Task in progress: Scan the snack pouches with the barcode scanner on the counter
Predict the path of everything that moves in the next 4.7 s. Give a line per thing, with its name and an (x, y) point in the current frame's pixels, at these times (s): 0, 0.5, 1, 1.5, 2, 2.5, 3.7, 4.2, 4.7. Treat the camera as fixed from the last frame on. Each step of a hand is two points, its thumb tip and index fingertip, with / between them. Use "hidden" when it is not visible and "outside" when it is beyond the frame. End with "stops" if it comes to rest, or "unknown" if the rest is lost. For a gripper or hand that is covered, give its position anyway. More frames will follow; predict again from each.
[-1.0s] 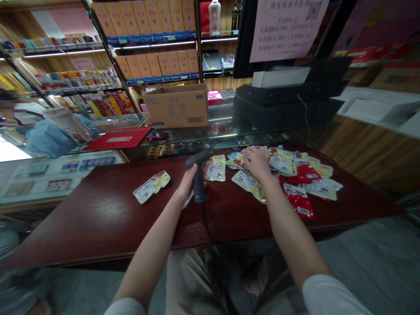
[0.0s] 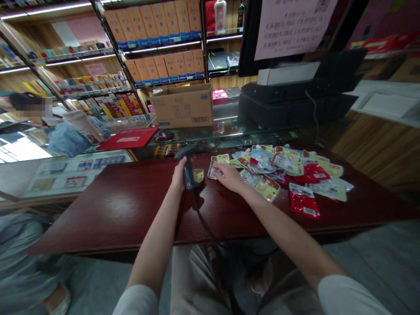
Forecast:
black barcode scanner: (187, 166) (176, 166) (178, 167) (215, 181) (214, 181) (202, 172) (212, 172) (263, 153) (263, 166)
yellow snack pouch: (196, 176) (196, 178) (211, 176) (241, 160) (242, 160) (259, 156) (268, 157) stops
left hand: (186, 157)/(193, 160) (171, 155)/(178, 160) (173, 154)/(181, 160) (219, 175)/(223, 182) (219, 174)/(223, 184) (201, 162)/(210, 171) (207, 166)/(208, 168) (213, 170)/(205, 164) (219, 167)/(212, 163)
right hand: (214, 172)/(211, 168) (199, 185)/(207, 176) (219, 168)/(218, 167) (251, 149)/(249, 148) (252, 147)/(252, 146) (276, 153)/(281, 143) (211, 182)/(211, 172) (259, 149)/(252, 152) (257, 162)/(259, 163)

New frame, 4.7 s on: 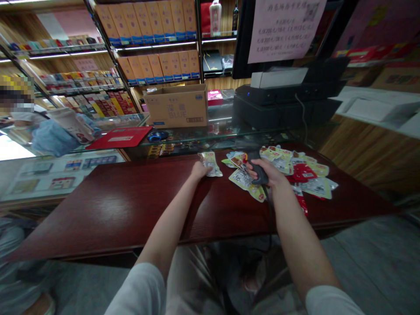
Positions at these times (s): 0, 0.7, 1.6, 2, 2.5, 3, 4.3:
black barcode scanner: (257, 166) (240, 168) (249, 165) (258, 164) (255, 166) (254, 164) (292, 172)
yellow snack pouch: (210, 164) (195, 158) (176, 168) (163, 174) stops
yellow snack pouch: (247, 185) (247, 185) (247, 185) (247, 185) (223, 183) (209, 169) (172, 173)
left hand: (214, 168)/(208, 163) (198, 161)/(194, 157) (196, 170)/(185, 167) (217, 170)/(209, 163) (220, 176)/(213, 171) (208, 167)/(203, 166) (186, 170)/(181, 165)
right hand: (251, 162)/(252, 163) (234, 174)/(236, 173) (243, 167)/(247, 169) (252, 162)/(255, 165) (249, 163)/(252, 165) (248, 164)/(251, 165) (287, 172)/(288, 174)

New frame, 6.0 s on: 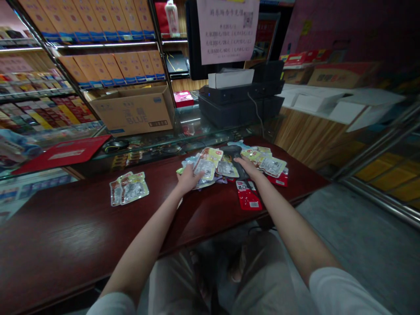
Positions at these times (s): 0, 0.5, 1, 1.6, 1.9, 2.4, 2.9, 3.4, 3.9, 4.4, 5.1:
black barcode scanner: (236, 158) (227, 154) (213, 162) (216, 162) (227, 157) (232, 156) (227, 159) (224, 158) (218, 159) (225, 158) (223, 157)
yellow snack pouch: (207, 164) (171, 157) (151, 159) (155, 165) (143, 180) (134, 182) (128, 184) stops
yellow snack pouch: hidden hidden (183, 176) (183, 176) (183, 176) (183, 176) (184, 177) (159, 160) (160, 161) (150, 176) (138, 177)
left hand: (202, 172)/(196, 168) (173, 164)/(167, 165) (162, 168)/(152, 164) (157, 173)/(152, 168) (141, 182)/(134, 174) (160, 179)/(155, 178) (189, 183)/(183, 187) (158, 164)/(155, 170) (158, 164)/(154, 169) (147, 168)/(144, 162) (191, 184)/(189, 184)
right hand: (234, 159)/(231, 159) (222, 149)/(222, 154) (209, 161)/(210, 164) (213, 161)/(219, 166) (224, 154)/(227, 160) (226, 152)/(232, 158) (221, 158)/(227, 161) (220, 160)/(225, 162) (215, 164)/(218, 165) (220, 161)/(224, 163) (220, 161)/(225, 164)

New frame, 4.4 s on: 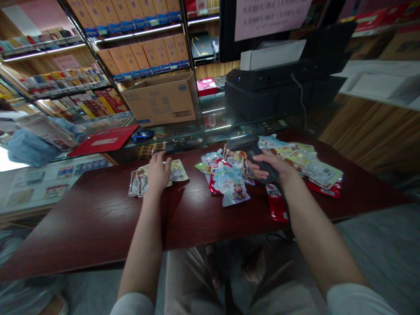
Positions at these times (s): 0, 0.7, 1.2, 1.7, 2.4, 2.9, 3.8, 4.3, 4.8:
black barcode scanner: (257, 156) (255, 155) (251, 156) (247, 160) (250, 157) (250, 155) (247, 159) (252, 154) (281, 156)
yellow snack pouch: (174, 171) (163, 171) (163, 171) (163, 171) (163, 171) (163, 171) (163, 171) (163, 171) hidden
red snack pouch: (215, 179) (214, 180) (189, 156) (189, 157) (171, 166) (179, 170) stops
light blue spouted pouch: hidden (211, 160) (211, 160) (211, 160) (211, 160) (208, 161) (197, 149) (193, 152) (158, 172)
left hand: (170, 160)/(167, 154) (213, 180)/(211, 180) (184, 160)/(182, 163) (185, 161)/(183, 163) (186, 170)/(181, 168) (211, 171)/(207, 166) (201, 160)/(193, 153) (193, 161)/(187, 156) (160, 170)/(142, 166)
right hand: (251, 159)/(256, 162) (251, 159)/(257, 163) (247, 161)/(252, 163) (241, 164)/(248, 167) (245, 161)/(251, 163) (246, 159)/(251, 162) (243, 163)/(250, 167) (249, 159)/(251, 160) (275, 161)/(278, 163)

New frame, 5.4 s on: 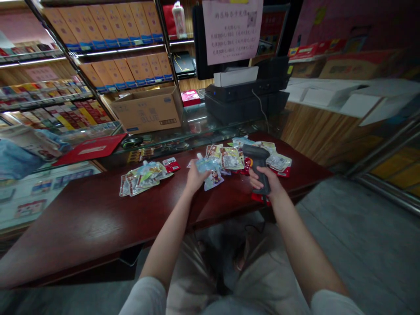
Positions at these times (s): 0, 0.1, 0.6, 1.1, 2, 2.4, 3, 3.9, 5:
black barcode scanner: (259, 166) (255, 166) (230, 166) (229, 167) (238, 163) (237, 163) (236, 164) (234, 168) (242, 161)
light blue spouted pouch: (209, 171) (203, 167) (187, 157) (178, 161) (159, 169) (153, 168) stops
red snack pouch: (197, 162) (197, 162) (197, 162) (197, 162) (197, 162) (197, 162) (197, 162) (181, 156) (168, 165)
left hand: (209, 171)/(198, 162) (204, 167)/(194, 158) (190, 156)/(180, 148) unknown
right hand: (254, 168)/(256, 171) (251, 168)/(254, 173) (230, 168)/(228, 169) (227, 172)/(230, 176) (236, 168)/(236, 170) (234, 168)/(236, 171) (233, 169)/(235, 170) (230, 172)/(230, 172) (239, 164)/(243, 167)

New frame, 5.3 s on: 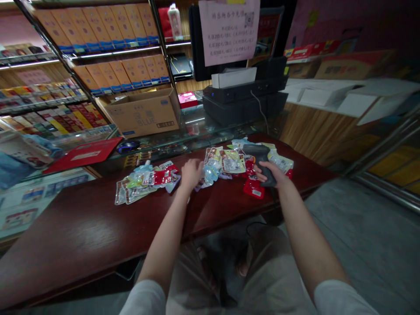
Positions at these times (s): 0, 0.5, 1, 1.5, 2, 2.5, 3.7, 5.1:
black barcode scanner: (261, 161) (262, 164) (251, 165) (223, 171) (226, 170) (231, 168) stops
yellow snack pouch: (215, 158) (218, 159) (198, 145) (176, 158) (174, 163) (167, 166) (163, 166) (163, 166)
light blue spouted pouch: (209, 175) (209, 175) (209, 175) (209, 175) (209, 175) (209, 175) (178, 154) (175, 170)
left hand: (201, 163)/(199, 162) (229, 163)/(222, 160) (198, 151)/(195, 148) (177, 160)/(175, 158) (175, 165)/(171, 161) (184, 168)/(179, 169) (182, 156)/(180, 156) (192, 173)/(182, 169)
right hand: (258, 164)/(260, 165) (258, 167)/(259, 166) (248, 168)/(247, 167) (220, 175)/(222, 175) (223, 175)/(227, 175) (227, 171)/(225, 170) (228, 171)/(228, 171) (230, 170)/(230, 171)

